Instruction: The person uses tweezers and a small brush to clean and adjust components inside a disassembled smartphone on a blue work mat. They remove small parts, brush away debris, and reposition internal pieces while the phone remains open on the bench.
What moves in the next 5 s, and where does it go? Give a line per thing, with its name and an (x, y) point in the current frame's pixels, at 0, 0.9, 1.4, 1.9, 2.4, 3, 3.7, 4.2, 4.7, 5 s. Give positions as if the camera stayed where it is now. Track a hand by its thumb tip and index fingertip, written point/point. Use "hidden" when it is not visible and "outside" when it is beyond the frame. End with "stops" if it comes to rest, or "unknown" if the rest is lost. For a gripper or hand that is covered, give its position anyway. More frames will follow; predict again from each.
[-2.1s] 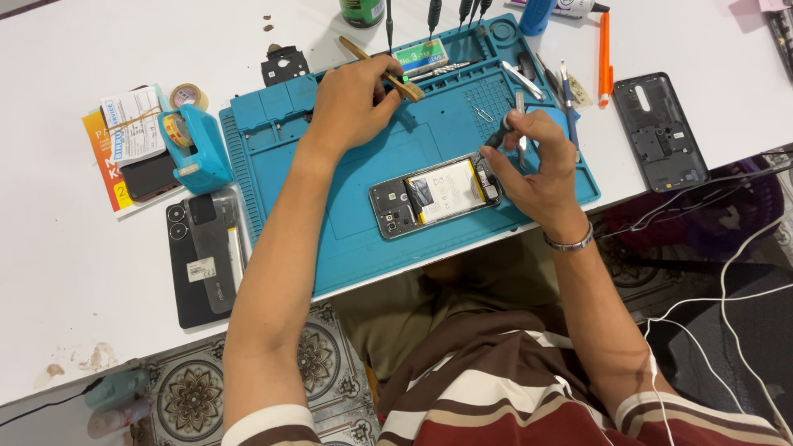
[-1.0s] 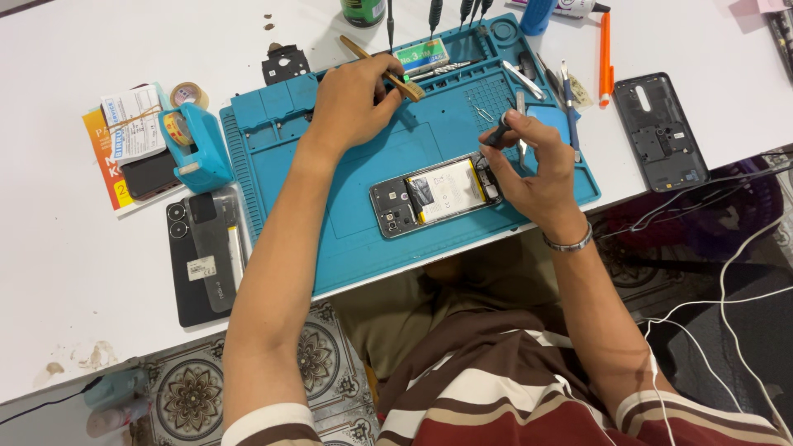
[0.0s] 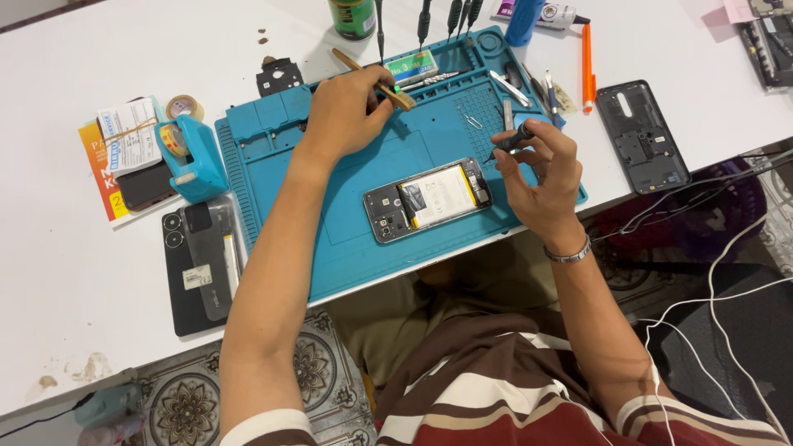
small black precision screwdriver: (512, 140) (507, 150) (498, 152) (498, 149) (499, 157) (497, 159) (496, 159) (498, 153) stops
right hand: (497, 149)/(529, 119) (501, 151)/(528, 125) (493, 161)/(511, 126) (494, 157)/(507, 126) (493, 166)/(509, 135) (489, 174)/(511, 140) (489, 168)/(503, 133) (484, 169)/(505, 125) (492, 161)/(510, 125) (494, 162)/(511, 127)

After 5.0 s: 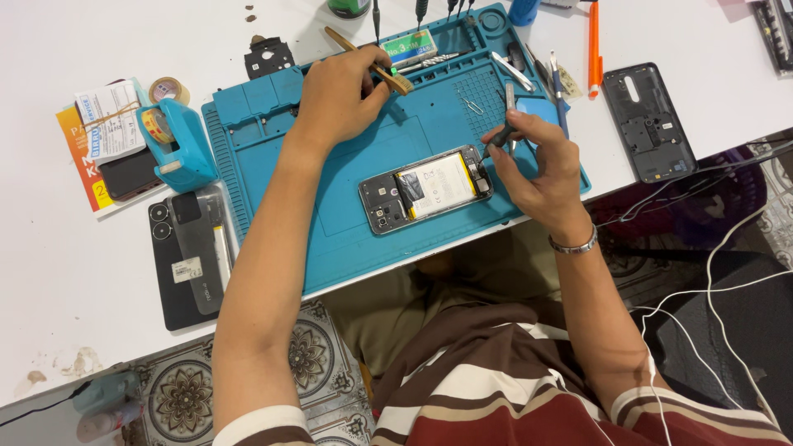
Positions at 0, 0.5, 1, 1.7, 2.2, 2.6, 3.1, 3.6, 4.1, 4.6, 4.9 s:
small black precision screwdriver: (499, 139) (503, 138) (518, 143) (507, 145) (508, 147) (509, 148) (509, 147) (509, 155) (505, 149) stops
right hand: (494, 149)/(513, 112) (492, 146)/(517, 111) (508, 144)/(538, 113) (498, 152)/(519, 118) (490, 155)/(520, 120) (502, 152)/(524, 116) (504, 154)/(522, 117) (501, 158)/(520, 132) (496, 155)/(513, 122) stops

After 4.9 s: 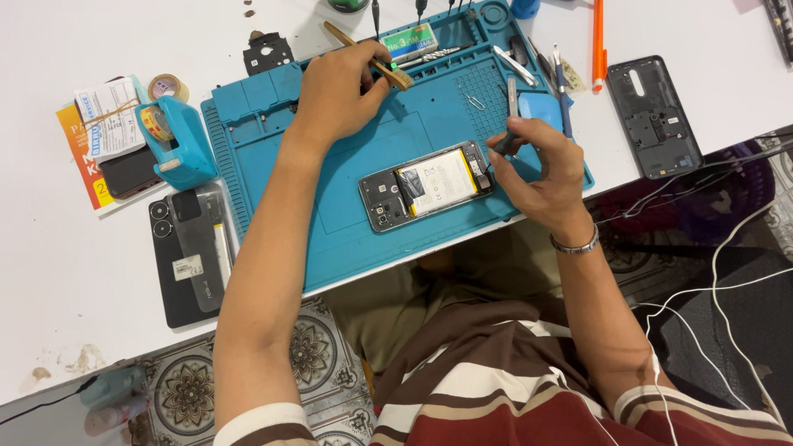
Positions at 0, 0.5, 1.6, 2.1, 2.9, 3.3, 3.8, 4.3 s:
small black precision screwdriver: (504, 144) (521, 136) (508, 147) (507, 148) (494, 179) (498, 182) (500, 173) (497, 182)
right hand: (495, 154)/(513, 119) (505, 149)/(531, 109) (496, 161)/(515, 122) (495, 166)/(512, 126) (495, 198)/(499, 164) (497, 191)/(504, 159) (496, 184)/(504, 147) (502, 192)/(505, 165)

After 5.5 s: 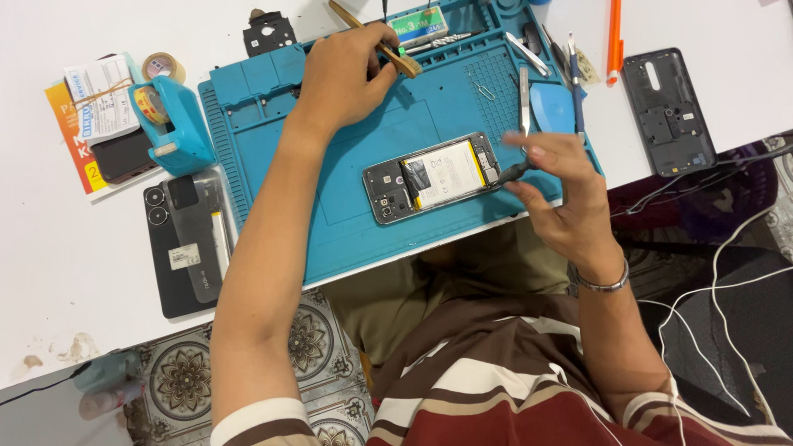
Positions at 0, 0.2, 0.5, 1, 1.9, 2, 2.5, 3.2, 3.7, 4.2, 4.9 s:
small black precision screwdriver: (511, 173) (513, 170) (514, 170) (527, 172) (513, 176) (514, 176) (495, 185) (516, 158) (518, 151) (519, 142) (524, 139)
right hand: (506, 185)/(532, 150) (497, 191)/(536, 151) (503, 199)/(541, 153) (517, 180)/(562, 151) (502, 186)/(531, 160) (498, 187)/(531, 158) (490, 191)/(500, 175) (502, 172)/(534, 134) (504, 165)/(531, 125) (499, 153)/(537, 105) (501, 148)/(552, 111)

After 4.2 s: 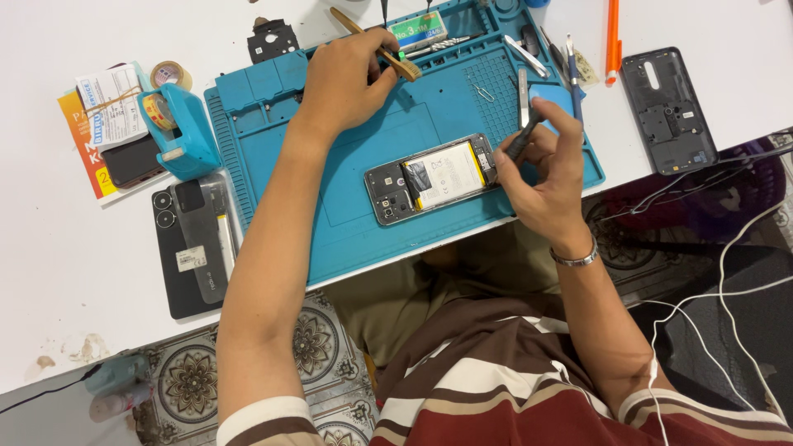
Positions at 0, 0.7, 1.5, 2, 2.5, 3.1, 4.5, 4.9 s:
small black precision screwdriver: (519, 142) (524, 139) (512, 154) (503, 155) (504, 153) (510, 155) (515, 150) (421, 137)
right hand: (500, 154)/(536, 106) (502, 149)/(551, 112) (496, 160)/(530, 136) (493, 168)/(519, 137) (495, 160)/(518, 130) (496, 161)/(528, 137) (500, 158)/(530, 130) (415, 148)/(419, 118)

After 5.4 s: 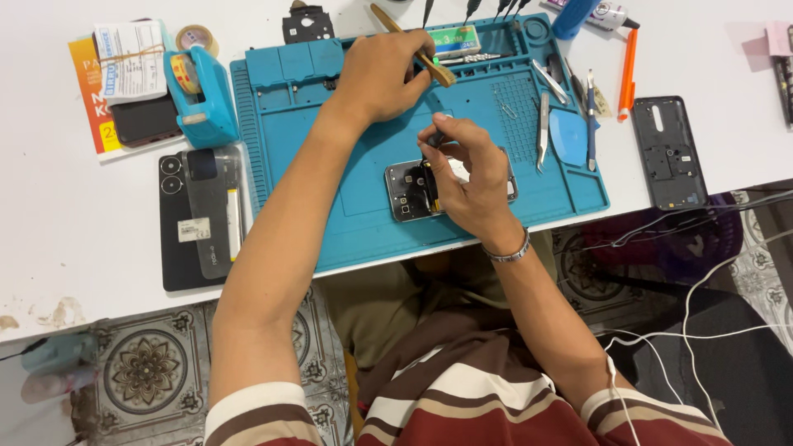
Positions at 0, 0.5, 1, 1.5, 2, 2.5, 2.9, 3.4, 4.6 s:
small black precision screwdriver: (434, 140) (432, 145) (433, 146) (435, 141) (434, 145) (441, 154) (436, 155) (434, 158) (442, 158)
right hand: (424, 148)/(435, 118) (422, 156)/(439, 119) (429, 162)/(439, 121) (433, 153)/(441, 112) (427, 157)/(444, 118) (431, 160)/(448, 127) (427, 165)/(439, 131) (428, 169)/(438, 137) (430, 170)/(449, 132)

